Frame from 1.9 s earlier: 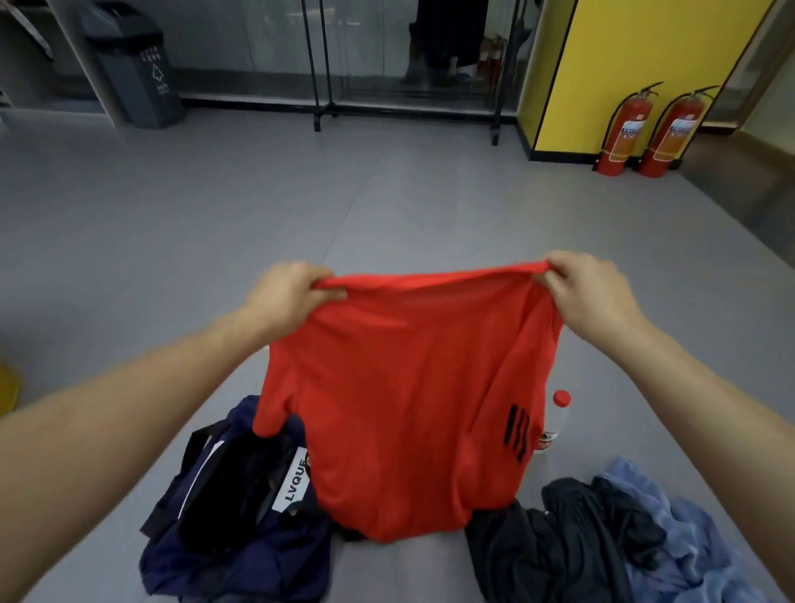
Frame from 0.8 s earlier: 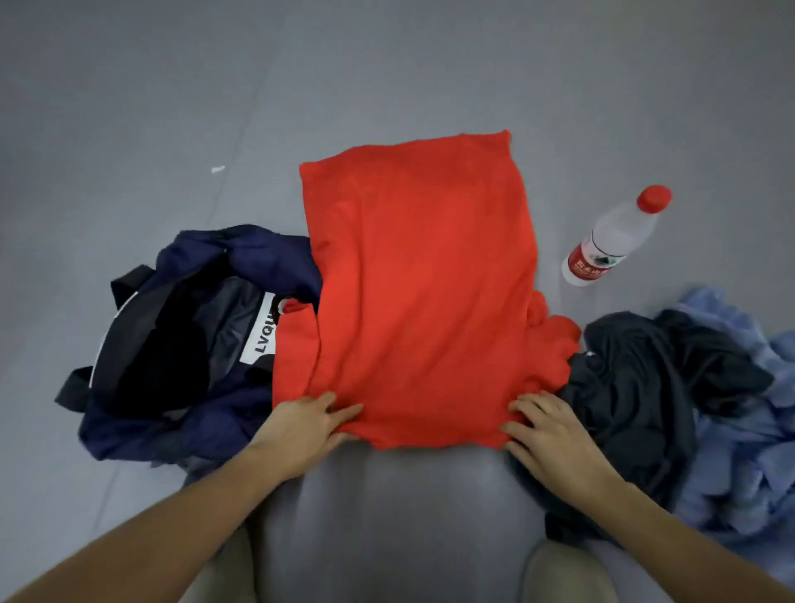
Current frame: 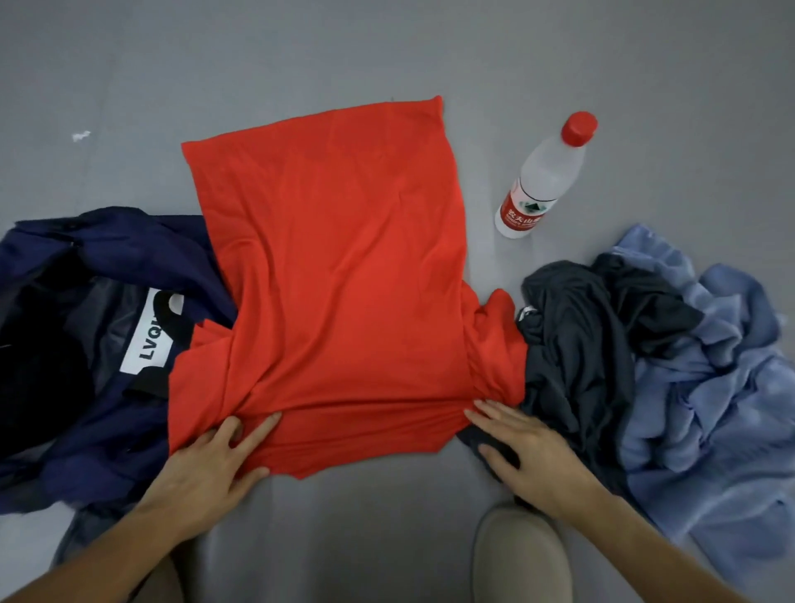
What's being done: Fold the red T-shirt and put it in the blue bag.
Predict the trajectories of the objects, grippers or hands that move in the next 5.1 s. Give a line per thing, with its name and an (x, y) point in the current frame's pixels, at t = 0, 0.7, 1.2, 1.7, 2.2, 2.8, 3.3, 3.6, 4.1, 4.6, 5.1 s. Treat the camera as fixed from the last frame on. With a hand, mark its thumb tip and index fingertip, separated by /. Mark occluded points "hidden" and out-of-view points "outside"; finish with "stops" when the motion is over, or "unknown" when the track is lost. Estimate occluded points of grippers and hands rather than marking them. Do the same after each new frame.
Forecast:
red T-shirt: (342, 298) (332, 303) (345, 296) (344, 289) (348, 289) (332, 289) (328, 289) (337, 289) (341, 282) (332, 283) (316, 286)
left hand: (272, 468)/(275, 410) (541, 381)/(516, 299) (537, 365)/(500, 302) (538, 288)/(541, 253) (525, 277)/(530, 277) (418, 347)/(409, 370) (423, 398)/(426, 429) (415, 353)/(400, 317) (313, 389)/(302, 322) (204, 372)/(192, 342) (228, 388)/(213, 388)
right hand: (483, 445)/(465, 410) (494, 313)/(476, 284) (523, 286)/(528, 280) (554, 289)/(542, 243) (554, 271)/(542, 262) (397, 239)/(437, 252) (350, 311)/(354, 290) (411, 324)/(411, 282) (427, 324)/(435, 268) (210, 341)/(196, 307) (185, 332)/(217, 338)

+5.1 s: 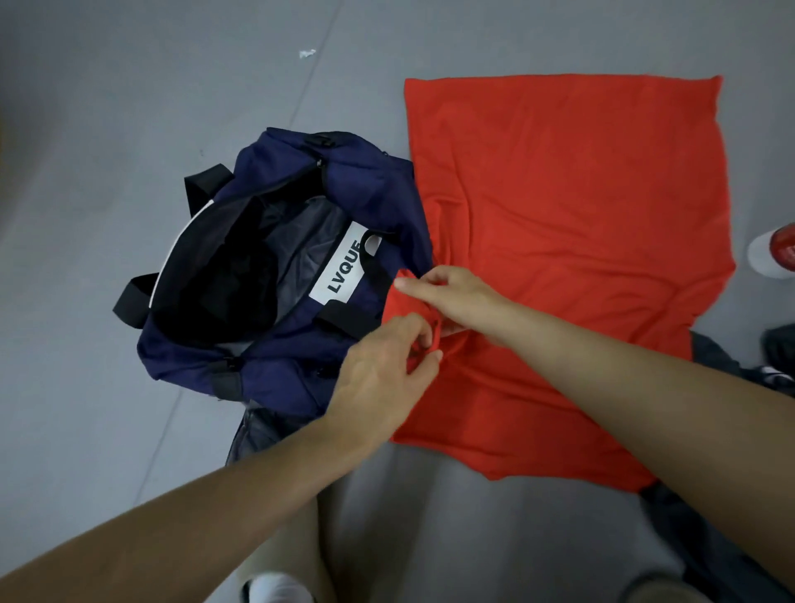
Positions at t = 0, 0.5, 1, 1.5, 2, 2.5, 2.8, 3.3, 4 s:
red T-shirt: (565, 274) (574, 271) (570, 278) (564, 284) (564, 284) (567, 284) (580, 285) (569, 245) (568, 251)
left hand: (438, 352)/(427, 348) (513, 409)/(509, 396) (456, 365)/(498, 343) (501, 392)/(510, 332) (445, 460)/(462, 388) (444, 426)/(454, 411) (448, 381)/(467, 369) (503, 263)/(519, 244) (494, 338)/(494, 295)
right hand: (396, 280)/(412, 293) (482, 298)/(487, 298) (573, 378)/(567, 333) (589, 436)/(595, 383) (644, 519)/(637, 429) (675, 480)/(638, 444) (665, 466)/(646, 439) (686, 285)/(708, 253) (615, 399)/(632, 331)

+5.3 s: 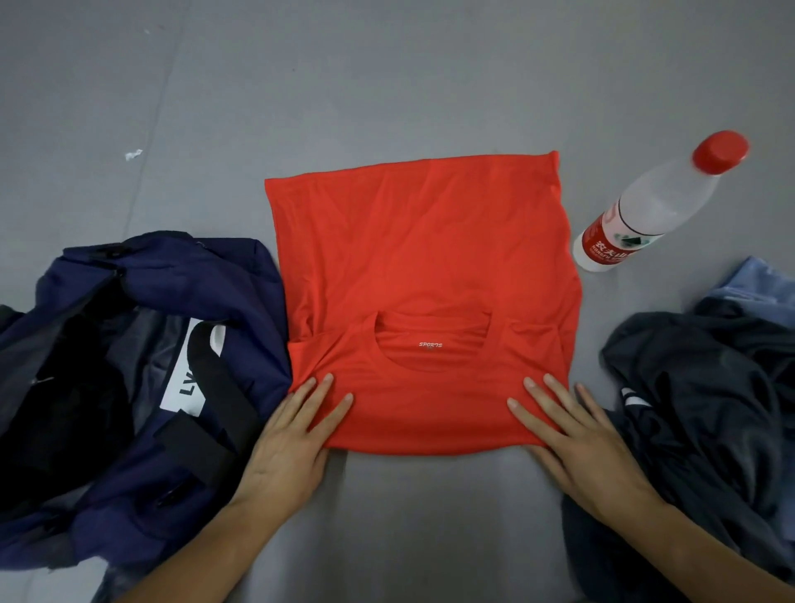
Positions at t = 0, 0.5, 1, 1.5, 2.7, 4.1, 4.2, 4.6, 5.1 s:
red T-shirt: (429, 305) (429, 276) (433, 276) (433, 296) (421, 341) (417, 297) stops
left hand: (317, 444)/(344, 399) (325, 275)/(321, 269) (382, 361)/(370, 300) (329, 371)/(348, 344) (416, 313)/(414, 269) (396, 388)/(397, 382) (399, 381)/(394, 385) (411, 381)/(423, 350) (408, 417)/(417, 362)
right hand: (528, 437)/(516, 400) (539, 264)/(540, 261) (502, 377)/(509, 305) (553, 376)/(537, 359) (432, 440)/(436, 388) (425, 421)/(432, 371) (438, 393)/(445, 371) (434, 409)/(432, 360) (438, 410)/(431, 358)

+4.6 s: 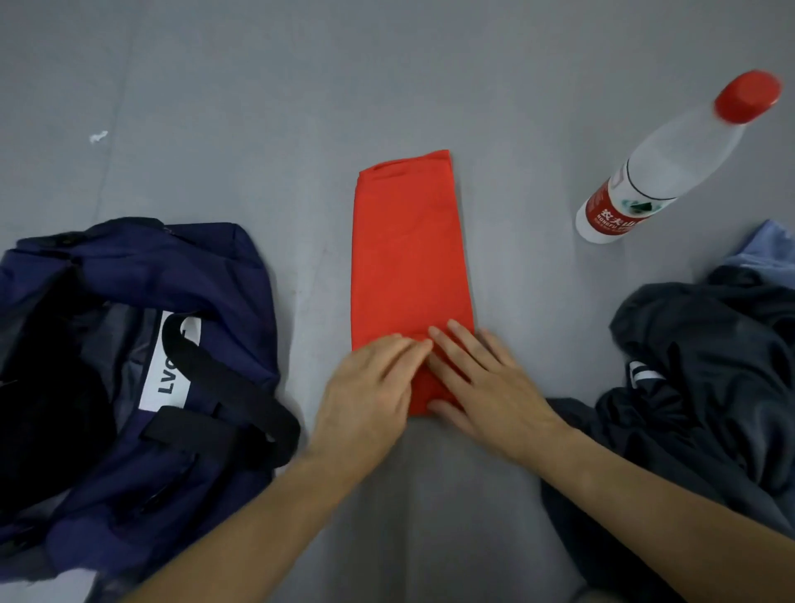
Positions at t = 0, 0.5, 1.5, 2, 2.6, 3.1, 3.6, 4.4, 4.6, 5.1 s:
red T-shirt: (410, 286) (411, 283) (411, 280) (408, 306) (410, 301) (414, 338) (406, 358) (96, 385) (124, 358) (119, 329)
left hand: (406, 368)/(418, 334) (405, 405)/(412, 347) (414, 387)/(404, 318) (408, 353)/(384, 366) (414, 381)/(403, 316) (412, 345)/(382, 287) (347, 337)/(321, 322) (102, 370)/(75, 348) (122, 341)/(97, 319) (123, 336)/(89, 300)
right hand: (432, 396)/(428, 344) (436, 398)/(428, 342) (434, 384)/(432, 317) (432, 354)/(446, 340) (432, 382)/(432, 310) (420, 350)/(434, 311) (415, 359)/(424, 322) (144, 406)/(159, 377) (182, 435)/(174, 380) (181, 425)/(159, 355)

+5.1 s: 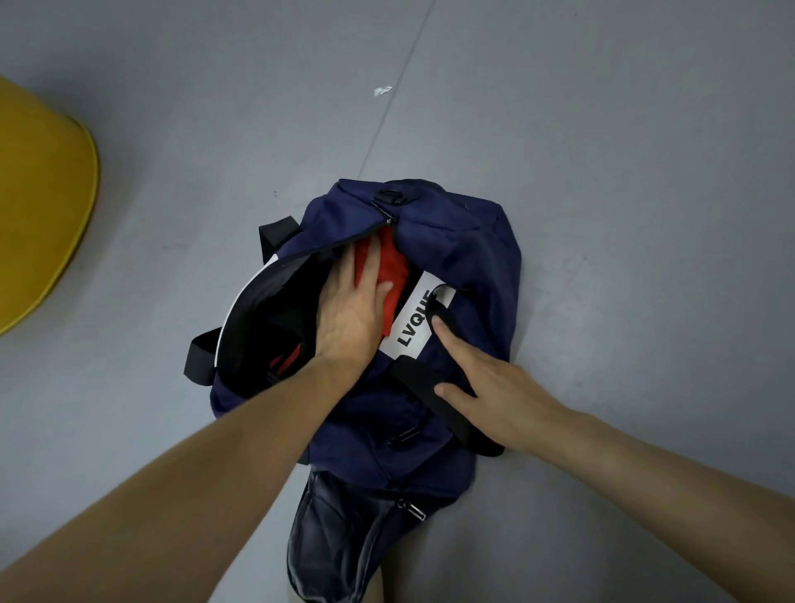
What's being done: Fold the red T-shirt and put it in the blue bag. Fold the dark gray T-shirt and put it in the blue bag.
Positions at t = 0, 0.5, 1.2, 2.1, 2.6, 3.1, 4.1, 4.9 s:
red T-shirt: (383, 274) (374, 268) (357, 273) stops
left hand: (386, 281)/(369, 240) (376, 292)/(356, 242) outside outside unknown
right hand: (435, 385)/(436, 314) (423, 371)/(429, 302) outside outside unknown

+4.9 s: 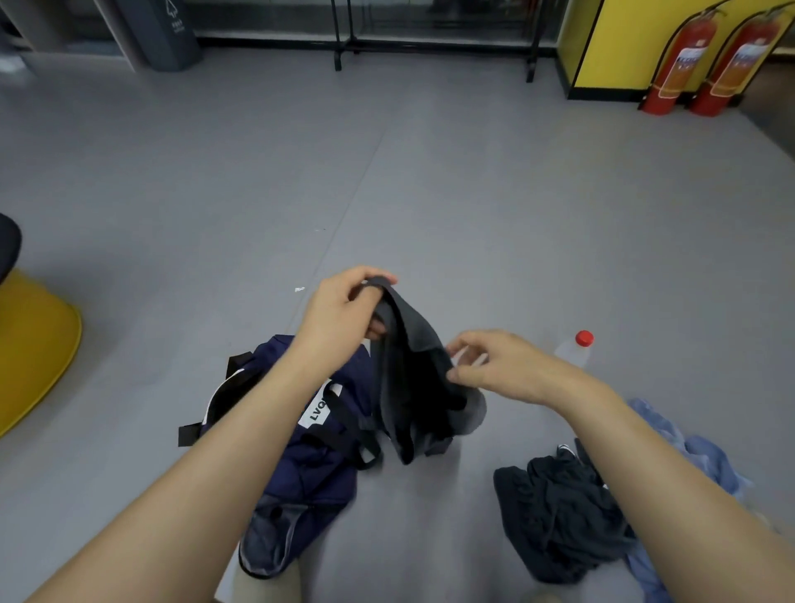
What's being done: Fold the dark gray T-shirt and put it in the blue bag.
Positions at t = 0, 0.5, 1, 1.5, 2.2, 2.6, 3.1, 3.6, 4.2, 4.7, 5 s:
dark gray T-shirt: (420, 373) (431, 385) (446, 389) (432, 394) (435, 387) (434, 387) (449, 404) (409, 389) (407, 376) (402, 400) (407, 399)
left hand: (370, 289)/(396, 285) (429, 333)/(443, 306) (431, 317)/(426, 321) (449, 347)/(443, 349) (439, 307)/(451, 315) (414, 330)/(417, 322) (448, 320)/(460, 324) (417, 295)/(413, 306) (417, 303)/(405, 310) (421, 327)/(409, 330) (410, 328)/(404, 326)
right hand: (449, 377)/(443, 362) (443, 308)/(425, 311) (490, 302)/(493, 281) (482, 327)/(474, 331) (434, 333)/(456, 340) (486, 283)/(491, 299) (428, 337)/(428, 315) (441, 330)/(453, 331) (482, 315)/(473, 313) (463, 302)/(467, 310) (471, 321)/(476, 318)

